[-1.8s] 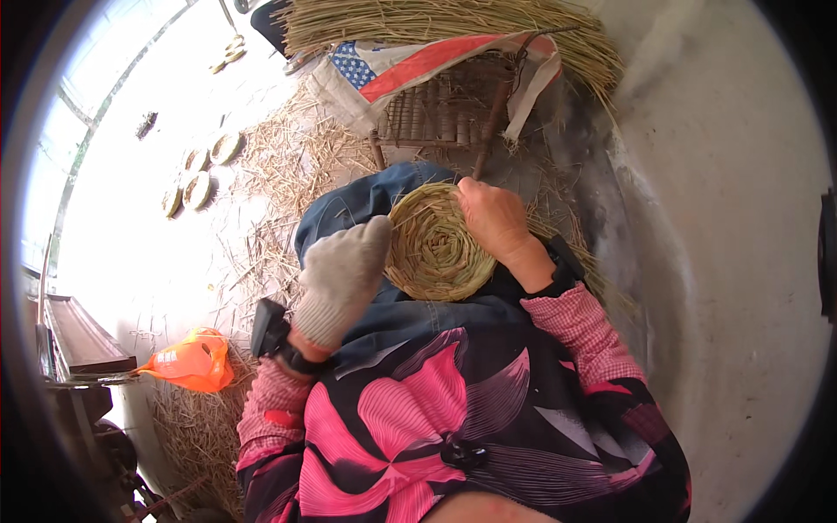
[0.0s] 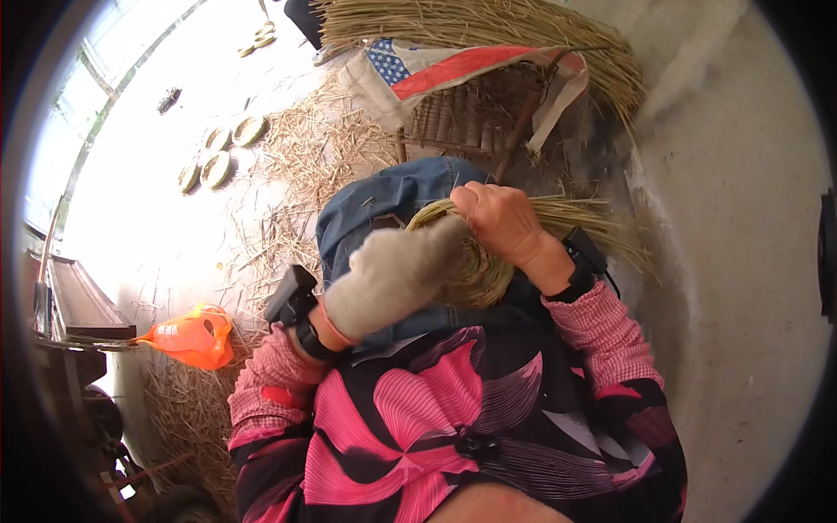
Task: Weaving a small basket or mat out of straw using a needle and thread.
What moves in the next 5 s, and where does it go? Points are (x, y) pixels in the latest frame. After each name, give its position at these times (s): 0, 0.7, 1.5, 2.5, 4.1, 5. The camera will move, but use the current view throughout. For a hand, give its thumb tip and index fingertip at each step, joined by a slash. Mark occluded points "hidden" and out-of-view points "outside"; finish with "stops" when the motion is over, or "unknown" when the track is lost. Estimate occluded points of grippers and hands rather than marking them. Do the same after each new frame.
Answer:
small coiled straw basket: (460, 254) (439, 266) (445, 259) stops
long metal needle with thread: hidden (422, 201) (361, 144) hidden hidden hidden
left hand: (444, 256)/(444, 239) (403, 153)/(404, 150) (362, 126)/(368, 130) (205, 206)/(213, 225) (201, 235)/(210, 241) (418, 253)/(416, 242)
right hand: (459, 209)/(466, 205) (430, 239)/(445, 231) (436, 232)/(449, 219) (435, 220)/(436, 208) (472, 208)/(481, 211) (462, 210)/(472, 211)

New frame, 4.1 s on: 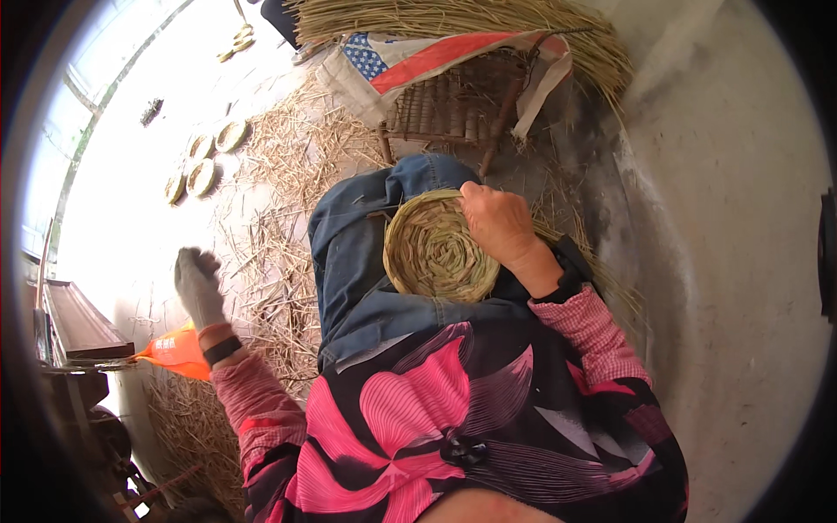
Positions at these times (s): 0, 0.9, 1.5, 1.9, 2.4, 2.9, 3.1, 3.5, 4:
small coiled straw basket: (442, 247) (439, 249) (445, 245) (433, 253) (436, 251) (429, 258) (438, 251) (432, 253) (431, 256)
long metal needle with thread: hidden hidden (456, 167) (424, 176) (431, 176) (357, 140) (296, 167) (205, 222) hidden
left hand: (190, 245)/(199, 249) (408, 249)/(405, 237) (369, 199)/(377, 165) (413, 216)/(414, 209) (375, 205)/(377, 181) (365, 119)/(371, 130) (373, 184)/(379, 185) (225, 189)/(235, 193) (321, 216)/(322, 206)
right hand: (460, 200)/(470, 203) (450, 202)/(460, 203) (469, 196)/(477, 196) (444, 205)/(447, 201) (425, 214)/(450, 203) (423, 218)/(442, 209) (430, 211)/(451, 203) (422, 212)/(439, 200) (418, 211)/(425, 205)

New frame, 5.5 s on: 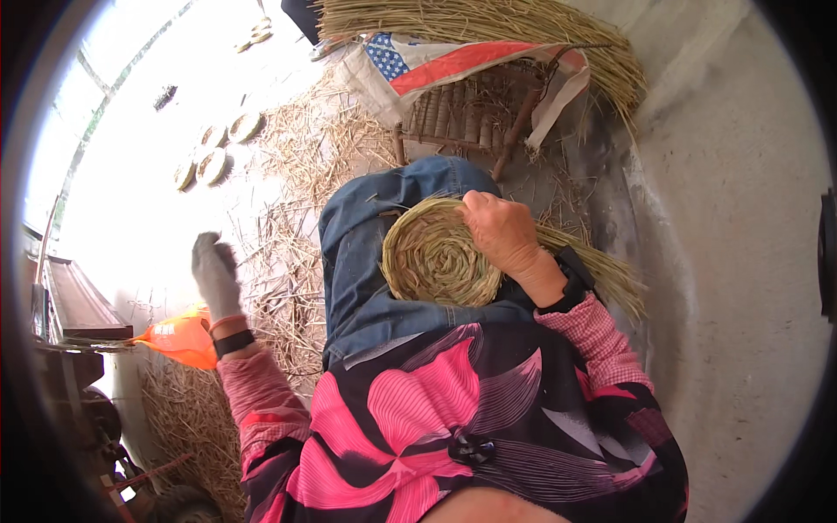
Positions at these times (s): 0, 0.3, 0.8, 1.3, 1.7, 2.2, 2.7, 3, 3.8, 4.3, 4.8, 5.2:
small coiled straw basket: (442, 252) (439, 251) (443, 251) (445, 253) (457, 244) (446, 252) (444, 256) (436, 262) (443, 255) (440, 253) (430, 261) (434, 238)
long metal needle with thread: hidden hidden hidden hidden (483, 166) (449, 177) (451, 180) (417, 194) (216, 241) (203, 259) hidden hidden
left hand: (208, 237)/(218, 237) (306, 247)/(307, 234) (401, 248)/(402, 233) (423, 243)/(424, 212) (353, 186)/(371, 155) (437, 234)/(432, 220) (397, 190)/(400, 169) (413, 150)/(408, 156) (232, 201)/(245, 210) (221, 230)/(230, 256) (264, 104)/(266, 113) (558, 281)/(560, 274)
right hand: (458, 209)/(470, 211) (451, 207)/(465, 207) (449, 207)/(465, 207) (445, 211)/(458, 211) (468, 204)/(489, 196) (447, 211)/(466, 205) (436, 224)/(463, 210) (427, 236)/(456, 215) (434, 221)/(457, 205) (455, 215)/(465, 202) (440, 222)/(448, 218) (441, 216)/(458, 212)

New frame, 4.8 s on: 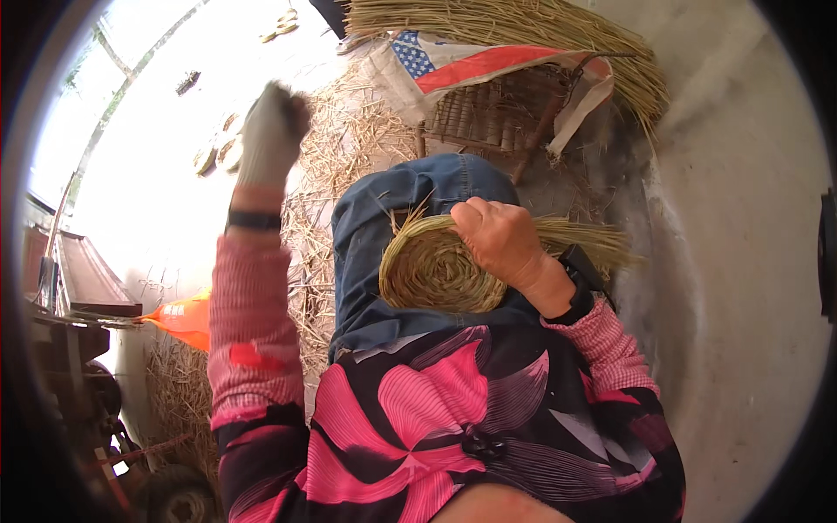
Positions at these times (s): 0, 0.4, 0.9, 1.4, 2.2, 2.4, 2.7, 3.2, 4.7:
small coiled straw basket: (442, 263) (448, 240) (450, 253) (452, 253) (455, 255) (448, 254) (460, 257) (461, 262) (468, 258)
long metal needle with thread: hidden hidden hidden hidden hidden hidden hidden (397, 132) (446, 230)
left hand: (285, 97)/(287, 106) (567, 293)/(571, 286) (384, 212)/(382, 195) (401, 244)/(393, 231) (436, 245)/(441, 226) (464, 282)/(481, 252) (457, 212)/(468, 175) (388, 108)/(392, 110) (441, 234)/(427, 217)
right hand: (455, 224)/(463, 222) (457, 218)/(473, 215) (462, 213)/(473, 207) (460, 213)/(473, 208) (459, 215)/(473, 211) (455, 218)/(469, 212) (460, 216)/(468, 208) (467, 218)/(477, 214) (480, 218)/(493, 210)

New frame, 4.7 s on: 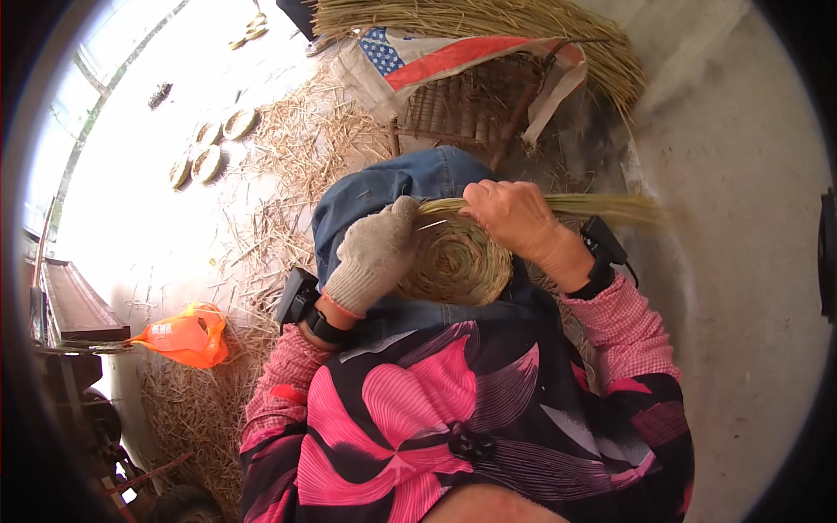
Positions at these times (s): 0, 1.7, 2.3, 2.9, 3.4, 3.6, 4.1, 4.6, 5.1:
small coiled straw basket: (452, 254) (447, 250) (450, 268) (435, 257) (446, 246) (444, 255) stops
long metal needle with thread: (429, 226) hidden hidden (449, 175) (460, 159) (439, 158) (364, 144) (385, 176) (402, 202)
left hand: (423, 231)/(408, 214) (410, 244)/(406, 235) (469, 228)/(476, 181) (414, 218)/(397, 214) (384, 209)/(384, 185) (417, 193)/(422, 183) (365, 133)/(385, 155) (280, 187)/(286, 198) (301, 185)/(313, 203)
right hand: (463, 213)/(475, 203) (452, 203)/(466, 200) (449, 224)/(460, 212) (443, 213)/(456, 209) (441, 204)/(468, 192) (432, 219)/(456, 200) (433, 223)/(457, 205) (436, 213)/(463, 202) (434, 205)/(450, 203)

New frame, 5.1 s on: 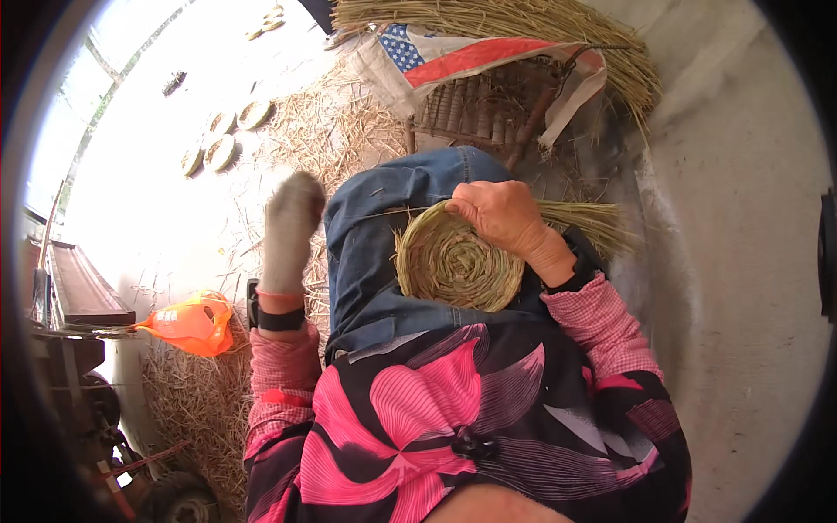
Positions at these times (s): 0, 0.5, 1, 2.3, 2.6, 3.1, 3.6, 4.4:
long metal needle with thread: (418, 200) (431, 224) hidden hidden hidden (492, 166) (479, 172) (458, 173)
left hand: (316, 179)/(327, 198) (431, 226)/(422, 215) (416, 227)/(414, 217) (419, 235)/(422, 221) (417, 241)/(417, 224) (403, 213)/(398, 192) (394, 202)/(398, 209) (442, 243)/(443, 229)
right hand: (449, 205)/(465, 203) (462, 208)/(473, 198) (463, 215)/(484, 212) (463, 207)/(478, 208) (468, 206)/(483, 207) (478, 204)/(503, 200) (471, 213)/(494, 208) (450, 210)/(471, 202)

